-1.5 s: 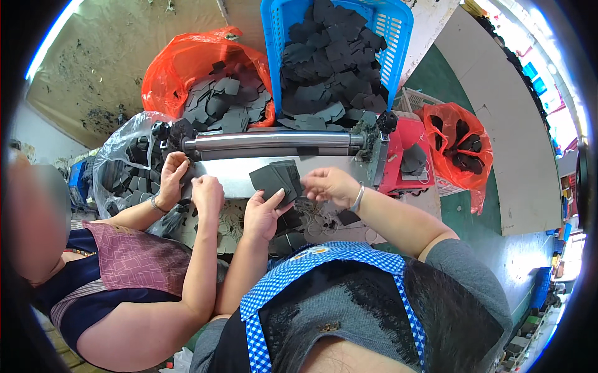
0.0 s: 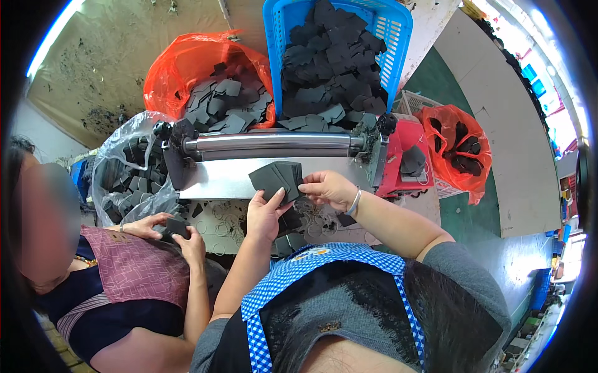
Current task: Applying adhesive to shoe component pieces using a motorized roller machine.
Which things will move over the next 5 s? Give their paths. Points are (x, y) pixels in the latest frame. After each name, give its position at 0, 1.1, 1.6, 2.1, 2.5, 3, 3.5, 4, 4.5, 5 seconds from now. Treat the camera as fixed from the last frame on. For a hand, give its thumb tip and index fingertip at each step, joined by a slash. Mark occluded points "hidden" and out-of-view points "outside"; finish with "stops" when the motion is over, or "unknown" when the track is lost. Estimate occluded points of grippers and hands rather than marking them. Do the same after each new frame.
right hand: (302, 186)/(302, 187) (304, 184)/(306, 187) (305, 182)/(308, 187) (305, 177)/(308, 183) (314, 169)/(316, 178) (308, 171)/(309, 178) (317, 163)/(319, 170) (308, 171)/(309, 177) (308, 174)/(308, 181) (325, 162)/(321, 174)

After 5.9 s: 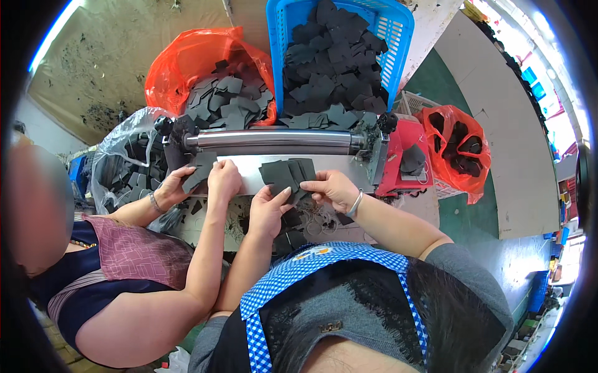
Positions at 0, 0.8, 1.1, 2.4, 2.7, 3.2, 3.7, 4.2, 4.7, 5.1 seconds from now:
thin stack of black shoe pieces: (284, 176) (281, 177) (282, 178) (272, 175) (266, 174) (264, 175) (291, 174) (300, 177) (312, 167) hidden
left hand: (286, 189)/(285, 181) (283, 187)/(279, 182) (286, 188)/(284, 182) (282, 185)/(277, 180) (279, 183)/(275, 177) (278, 183)/(274, 179) (294, 189)/(293, 192) (295, 193)/(291, 202) (295, 194)/(291, 201) (285, 199)/(283, 205)
right hand: (306, 184)/(307, 184) (307, 182)/(306, 183) (305, 182)/(308, 186) (305, 177)/(306, 180) (308, 174)/(306, 179) (314, 169)/(312, 177) (304, 177)/(304, 181) (312, 174)/(312, 183) (313, 169)/(312, 179) (397, 141)/(399, 142)

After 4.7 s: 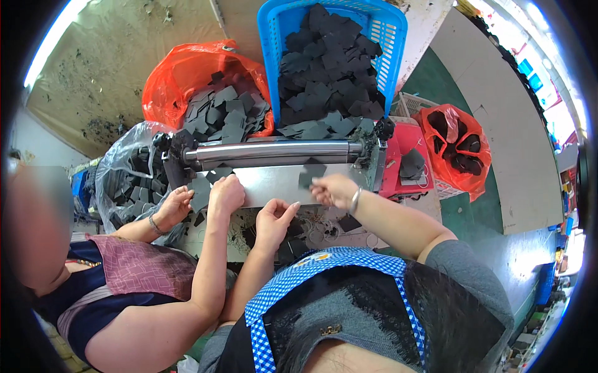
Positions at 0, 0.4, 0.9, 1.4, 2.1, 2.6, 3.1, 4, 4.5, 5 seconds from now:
thick stack of black shoe pieces: (411, 165) (411, 165) (409, 169) (437, 150) (300, 205) (282, 206) (271, 198) stops
left hand: (295, 204)/(291, 211) (285, 210)/(284, 216) (310, 212)/(307, 215) (308, 213)/(306, 215) (301, 212)/(306, 197) (287, 210)/(287, 201) (274, 207)/(275, 194) (280, 205)/(283, 194) stops
right hand: (312, 178)/(311, 188) (396, 146)/(397, 147) (408, 171)/(410, 167) (436, 151)/(440, 149) (321, 201)/(312, 196) (307, 197)/(306, 201) (308, 172)/(306, 177) (304, 190)/(306, 193) (308, 187)/(309, 191) (311, 187)/(312, 190)

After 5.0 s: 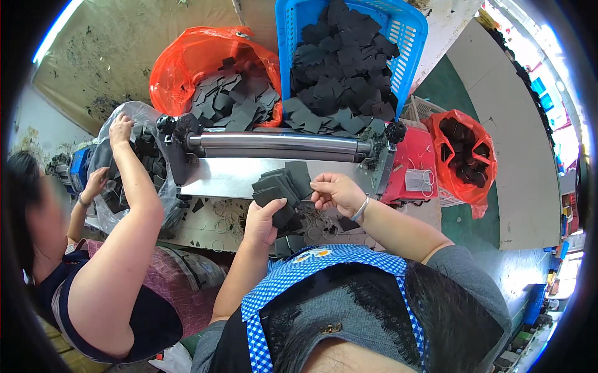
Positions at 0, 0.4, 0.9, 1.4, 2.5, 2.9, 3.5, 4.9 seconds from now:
right hand: (315, 183)/(315, 186) (323, 178)/(322, 182) (323, 173)/(322, 176) (306, 190)/(304, 187) (308, 184)/(307, 188) (312, 188)/(312, 193) (311, 184)/(313, 187) (314, 180)/(314, 184)

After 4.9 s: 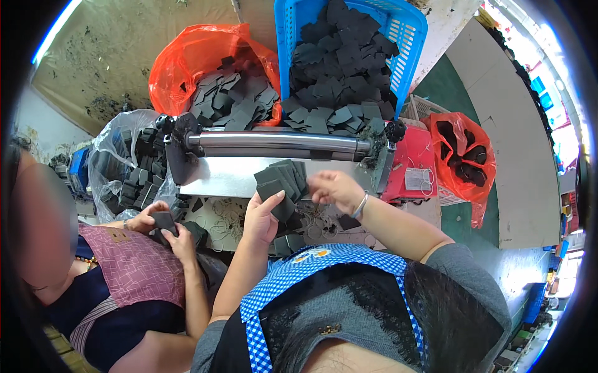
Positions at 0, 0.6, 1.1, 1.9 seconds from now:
right hand: (314, 179)/(313, 183) (327, 164)/(326, 172) (321, 173)/(323, 181) (316, 184)/(315, 191)

